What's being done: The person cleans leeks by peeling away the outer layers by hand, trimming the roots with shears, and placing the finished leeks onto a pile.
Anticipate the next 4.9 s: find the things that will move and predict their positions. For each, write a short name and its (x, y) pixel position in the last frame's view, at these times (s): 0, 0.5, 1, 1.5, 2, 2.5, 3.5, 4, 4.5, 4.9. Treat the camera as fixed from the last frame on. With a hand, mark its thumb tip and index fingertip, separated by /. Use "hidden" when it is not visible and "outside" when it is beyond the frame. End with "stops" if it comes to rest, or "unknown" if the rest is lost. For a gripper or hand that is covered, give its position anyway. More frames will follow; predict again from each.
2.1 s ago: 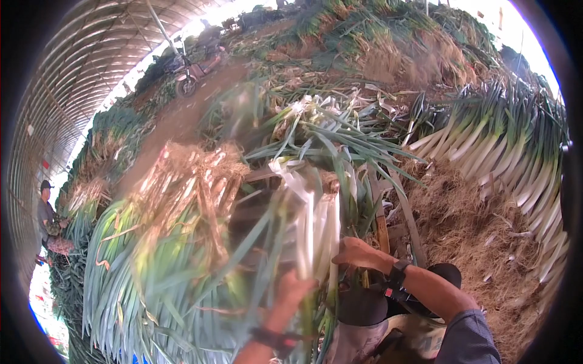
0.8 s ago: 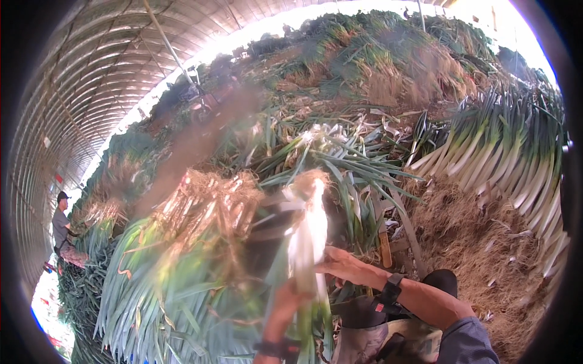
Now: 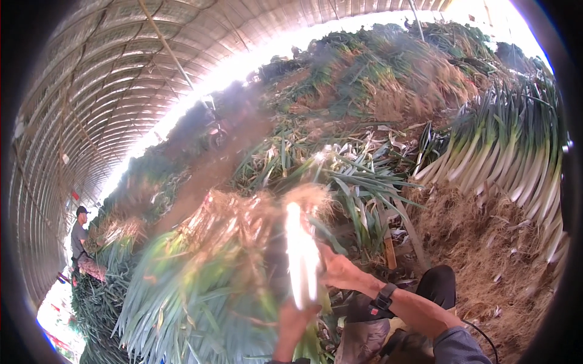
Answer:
bunch of white peeled leeks: (302, 268) (304, 294) (314, 308) (287, 329) (252, 304) (283, 297) (301, 335) (246, 350) (243, 338) (263, 331)
bundle of outer leek leaves: hidden (333, 247) (350, 241) (374, 227) (303, 275) (307, 287) (332, 254) (321, 292) (238, 159) (261, 171)
left hand: (318, 305)/(307, 299) (301, 348)/(288, 318) outside/(288, 335) outside/(283, 363) (263, 351)/(271, 351) (279, 347)/(287, 348) outside outside outside outside
right hand: (318, 274)/(316, 239) (333, 222)/(335, 220) (356, 208)/(354, 203) (394, 182)/(393, 180) (312, 275)/(302, 260) (306, 280)/(288, 272) (339, 222)/(337, 219) (346, 269)/(335, 268) (265, 126)/(272, 93) (284, 288)/(272, 256)

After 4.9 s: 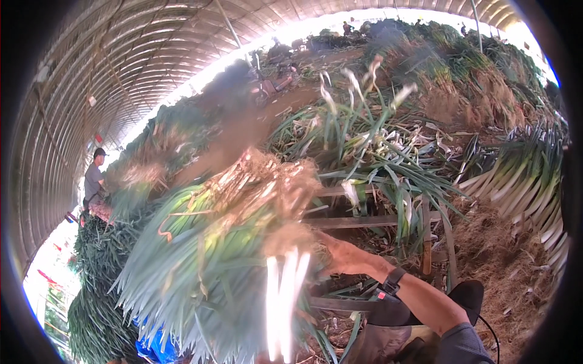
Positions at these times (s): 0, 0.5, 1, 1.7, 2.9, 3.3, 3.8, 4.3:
bunch of white peeled leeks: (281, 314) (310, 324) (278, 309) (308, 303) (206, 275) (214, 265) (368, 218) (503, 161)
single green leek leaf: hidden (393, 226) (405, 211) stops
dry strip of leek skin: hidden hidden hidden hidden (359, 281) (376, 260) hidden hidden
left hand: outside/(291, 355) outside/(295, 353) (285, 354)/(289, 339) (308, 343)/(310, 323) (225, 290)/(228, 281) (237, 289)/(236, 279) (335, 295)/(336, 283) (297, 300)/(291, 279)
right hand: (317, 273)/(311, 234) (395, 175)/(399, 181) (389, 248)/(385, 241) (407, 182)/(403, 190) (397, 256)/(394, 259) (403, 250)/(395, 240) (343, 279)/(327, 275) (472, 169)/(478, 168)

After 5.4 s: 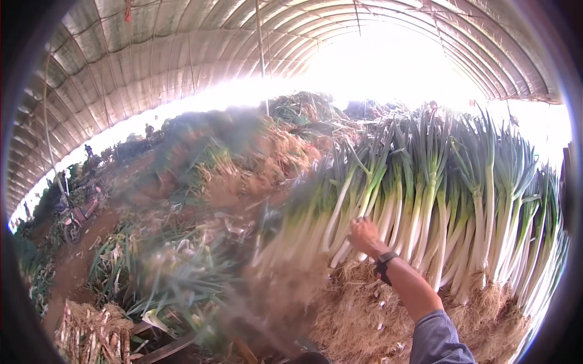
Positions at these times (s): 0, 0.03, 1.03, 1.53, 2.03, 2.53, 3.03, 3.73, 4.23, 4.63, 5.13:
dark shears: hidden hidden (254, 359) outside outside outside outside outside outside stops
left hand: outside outside outside outside outside/(85, 362) outside outside outside outside/(94, 362) outside outside
right hand: (356, 232)/(356, 226) (350, 238)/(350, 234) outside/(257, 358) outside/(245, 358) outside outside outside outside outside stops

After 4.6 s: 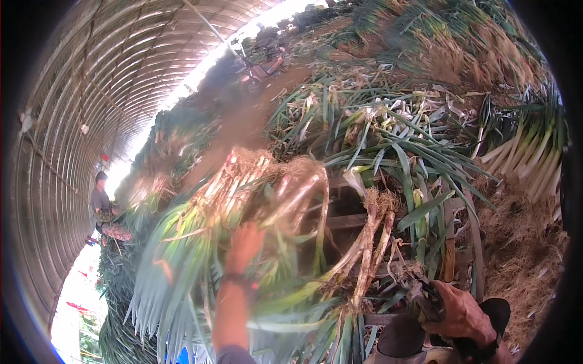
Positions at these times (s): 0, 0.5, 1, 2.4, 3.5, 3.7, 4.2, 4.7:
bunch of leeks with dirty skins: (357, 278) (357, 278) (357, 278) (362, 272) (376, 251) (368, 265) (371, 260) (371, 261)
dark shears: (423, 296) (424, 296) (426, 296) (434, 292) (439, 294) (437, 299) (423, 319) (421, 297)
left hand: (263, 234)/(252, 226) (331, 271)/(320, 271) (328, 289)/(309, 279) (347, 282)/(338, 270) (393, 270)/(385, 254) (370, 300)/(362, 286) (381, 293)/(372, 285) (380, 292)/(372, 283)
right hand: (427, 328)/(436, 283) (426, 329)/(436, 284) (428, 326)/(438, 283) (430, 320)/(444, 276) (440, 318)/(451, 289) (439, 325)/(449, 298) (431, 341)/(442, 314) (424, 321)/(437, 297)

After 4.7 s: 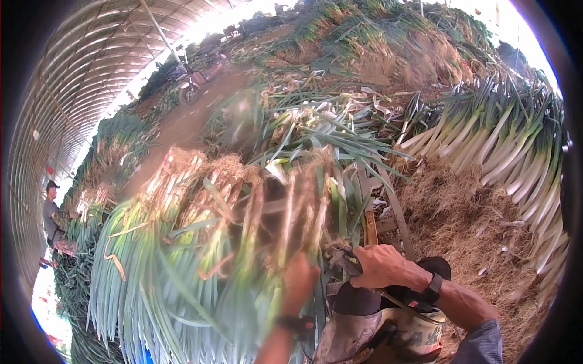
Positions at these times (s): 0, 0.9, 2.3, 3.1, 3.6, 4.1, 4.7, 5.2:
bunch of leeks with dirty skins: (301, 241) (307, 235) (310, 246) (303, 252) (299, 262) (301, 264) (305, 255) (305, 255)
dark shears: (346, 260) (342, 207) (363, 248) (347, 262) (342, 293) (331, 307) (330, 268) (320, 221)
left hand: (313, 268)/(303, 260) (329, 260)/(320, 248) (332, 270)/(321, 267) (325, 282)/(314, 272) (306, 298)/(298, 288) (292, 289)/(285, 287) (292, 195)/(294, 191) (236, 151)/(244, 142)
right hand: (355, 282)/(364, 260) (348, 226)/(357, 212) (373, 269)/(379, 243) (363, 282)/(367, 256) (358, 306)/(361, 282) (349, 326)/(352, 303) (337, 288)/(348, 266) (327, 235)/(333, 222)

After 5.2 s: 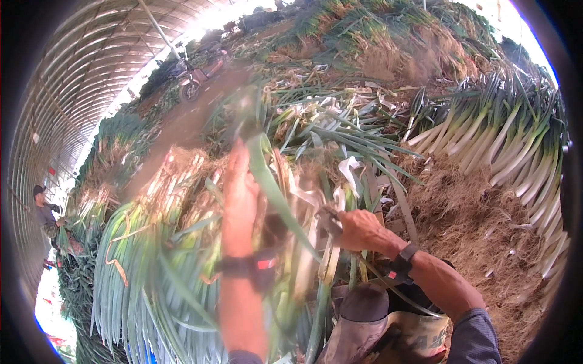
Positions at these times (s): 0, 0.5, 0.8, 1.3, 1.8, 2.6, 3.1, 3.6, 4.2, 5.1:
bunch of leeks with dirty skins: (312, 262) (309, 271) (311, 272) (308, 275) (312, 272) (314, 260) (314, 262) (317, 266) stops
dark shears: (329, 223) (350, 274) (342, 306) (348, 317) (339, 300) (338, 242) (353, 279) (351, 256) (333, 298) (331, 305)
left hand: (241, 151)/(249, 141) (308, 304)/(299, 291) (310, 309)/(294, 293) (306, 297)/(296, 293) (271, 257)/(262, 251) (315, 284)/(305, 278) (312, 280)/(301, 270) (323, 295)/(320, 285) (292, 294)/(286, 285) (286, 267)/(284, 265)
right hand: (336, 238)/(342, 224) (359, 295)/(359, 272) (354, 326)/(358, 301) (361, 335)/(368, 308) (353, 320)/(359, 295) (346, 264)/(351, 243) (364, 298)/(370, 271) (360, 277)/(368, 253) (349, 317)/(353, 293) (347, 327)/(355, 301)

